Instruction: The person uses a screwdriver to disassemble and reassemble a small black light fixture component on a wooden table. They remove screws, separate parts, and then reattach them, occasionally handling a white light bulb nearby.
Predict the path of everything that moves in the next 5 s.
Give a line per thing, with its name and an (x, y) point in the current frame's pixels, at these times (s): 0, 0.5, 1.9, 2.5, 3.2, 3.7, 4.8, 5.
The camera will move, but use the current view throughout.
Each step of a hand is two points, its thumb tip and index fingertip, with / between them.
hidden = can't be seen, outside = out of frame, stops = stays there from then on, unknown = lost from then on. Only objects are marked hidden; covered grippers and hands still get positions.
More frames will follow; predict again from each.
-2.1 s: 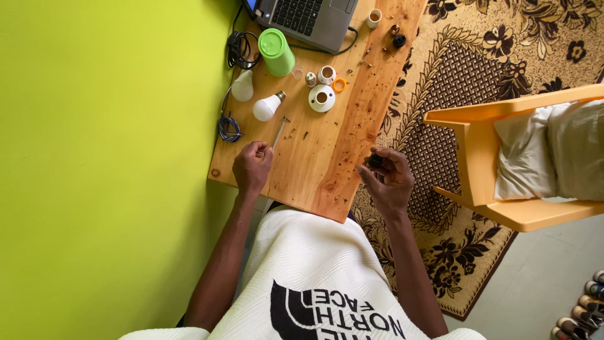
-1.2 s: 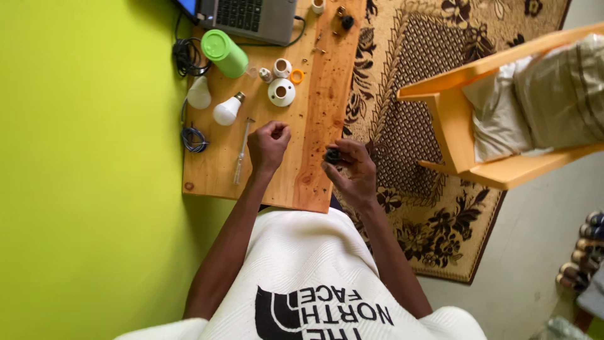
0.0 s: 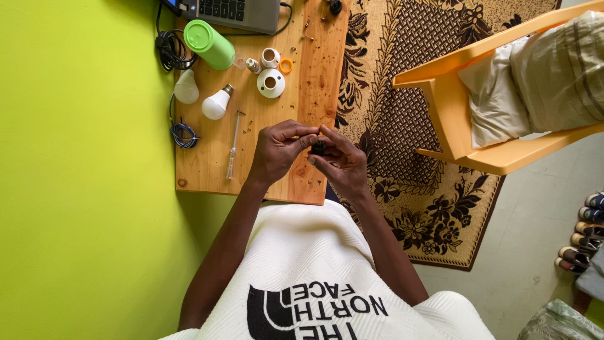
left hand: (314, 139)/(317, 130) (308, 133)/(310, 125) (277, 140)/(277, 138) (310, 152)/(312, 148) (310, 156)/(312, 151) (309, 153)/(309, 151) (304, 148)/(303, 150) (299, 144)/(301, 146)
right hand: (313, 161)/(322, 129) (314, 159)/(323, 132) (315, 164)/(323, 137) (312, 170)/(320, 140) (309, 170)/(318, 143) (309, 172)/(317, 141) (303, 166)/(311, 138) (304, 162)/(311, 135)

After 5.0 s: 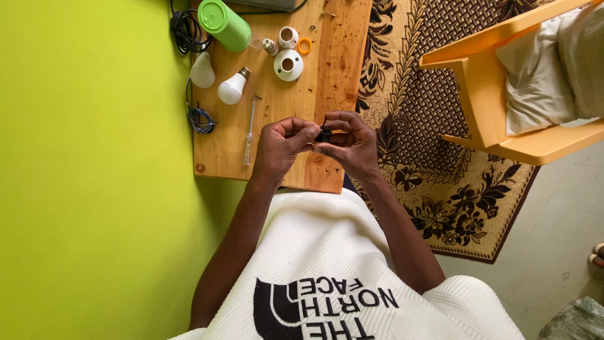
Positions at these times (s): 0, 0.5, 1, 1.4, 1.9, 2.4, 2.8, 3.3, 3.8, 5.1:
left hand: (313, 127)/(316, 129) (313, 129)/(311, 131) (303, 124)/(304, 127) (307, 126)/(308, 127) (308, 126)/(310, 125) (311, 129)/(311, 129) (308, 127)/(309, 127) (311, 132)/(309, 131) (309, 137)/(304, 135) (305, 132)/(308, 130)
right hand: (319, 146)/(327, 117) (311, 147)/(318, 117) (313, 144)/(321, 114) (307, 147)/(314, 116) (308, 146)/(317, 116) (309, 146)/(320, 116) (310, 146)/(321, 115) (308, 144)/(319, 118) (305, 150)/(314, 124) (308, 150)/(317, 121)

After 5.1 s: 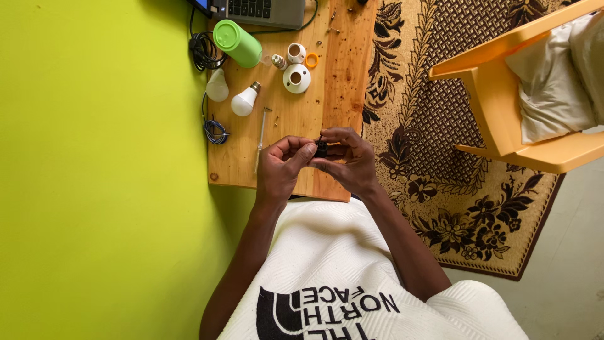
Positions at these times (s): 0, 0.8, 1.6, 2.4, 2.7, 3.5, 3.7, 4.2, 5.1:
small black light socket component: (321, 148) (320, 148) (321, 145) (331, 136) (343, 127) (360, 85) (360, 85) (363, 80) (363, 68)
clear-handled screwdriver: (261, 142) (261, 142) (261, 142) (261, 144) (256, 150) (351, 161) (354, 163) (346, 161) (345, 170)
left hand: (311, 145)/(314, 143) (312, 142)/(314, 144) (309, 140)/(313, 139) (263, 155)/(256, 154) (257, 169)/(247, 163) (323, 164)/(321, 145) (325, 162)/(322, 145) (318, 156)/(314, 141) (314, 150)/(308, 143)
right hand: (314, 163)/(323, 134) (314, 162)/(323, 134) (317, 159)/(325, 132) (326, 145)/(339, 121) (335, 136)/(349, 113) (349, 96)/(370, 69) (350, 96)/(371, 69) (350, 92)/(367, 68) (349, 82)/(369, 55)

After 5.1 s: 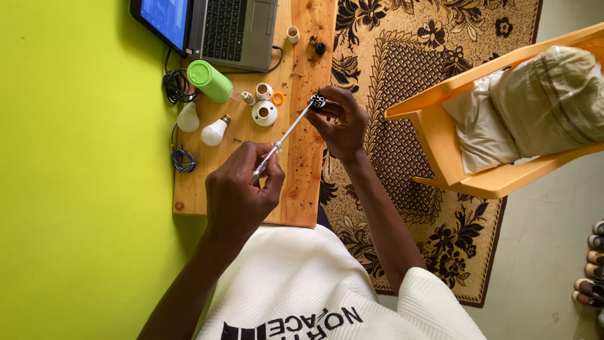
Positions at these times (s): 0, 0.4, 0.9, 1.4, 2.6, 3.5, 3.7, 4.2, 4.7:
clear-handled screwdriver: (280, 143) (278, 140) (273, 139) (272, 138) (268, 142) (265, 147) stops
left hand: (274, 157)/(269, 151) (273, 162)/(277, 142) (269, 150)/(253, 161) (271, 155)/(263, 135) (261, 159)/(254, 153) (261, 158)/(250, 165) (261, 158)/(249, 164) (257, 155)/(248, 165) (261, 159)/(251, 159)

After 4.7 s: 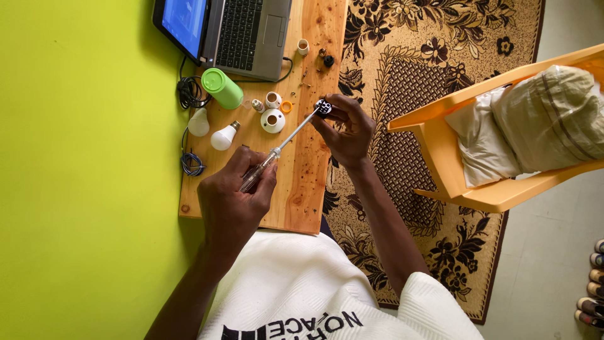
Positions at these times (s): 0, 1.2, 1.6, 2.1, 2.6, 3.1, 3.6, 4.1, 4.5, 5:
small black light socket component: (323, 108) (321, 111) (307, 128) (293, 149) (288, 153) (288, 156) (290, 159) (293, 158) (306, 153) (312, 162)
clear-handled screwdriver: (277, 151) (278, 157) (268, 120) (283, 120) (274, 117) (272, 117) (280, 125) (267, 128) (241, 155) (244, 163)
left hand: (273, 163)/(263, 162) (276, 173)/(270, 166) (261, 153)/(259, 130) (287, 142)/(289, 139) (281, 140)/(281, 143) (280, 142)/(280, 147) (281, 145)/(277, 156) (268, 145)/(271, 154) (252, 164)/(251, 167) (251, 173)/(242, 168)
right hand: (312, 117)/(327, 97) (310, 118)/(324, 99) (298, 138)/(309, 115) (287, 160)/(291, 135) (284, 165)/(287, 144) (282, 165)/(286, 148) (284, 169)/(285, 151) (289, 167)/(293, 153) (305, 158)/(306, 147) (322, 157)/(313, 156)

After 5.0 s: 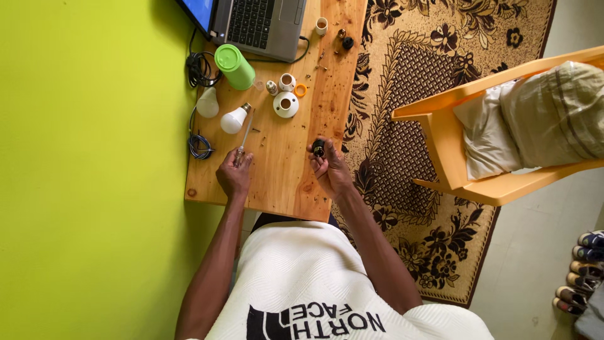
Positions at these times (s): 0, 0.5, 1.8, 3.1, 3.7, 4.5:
small black light socket component: (318, 147) (308, 144) (317, 181) (318, 159) (318, 146) (320, 143)
clear-handled screwdriver: (243, 143) (288, 152) (269, 181) (285, 140) (310, 141) (278, 131)
left hand: (251, 153)/(241, 148) (283, 168)/(287, 155) (270, 184)/(271, 186) (295, 147)/(293, 151) (318, 147)/(312, 146) (291, 134)/(292, 138)
right hand: (331, 142)/(319, 141) (318, 138)/(310, 142) (312, 187)/(320, 178) (314, 165)/(325, 157) (314, 153)/(321, 148) (314, 152)/(326, 137)

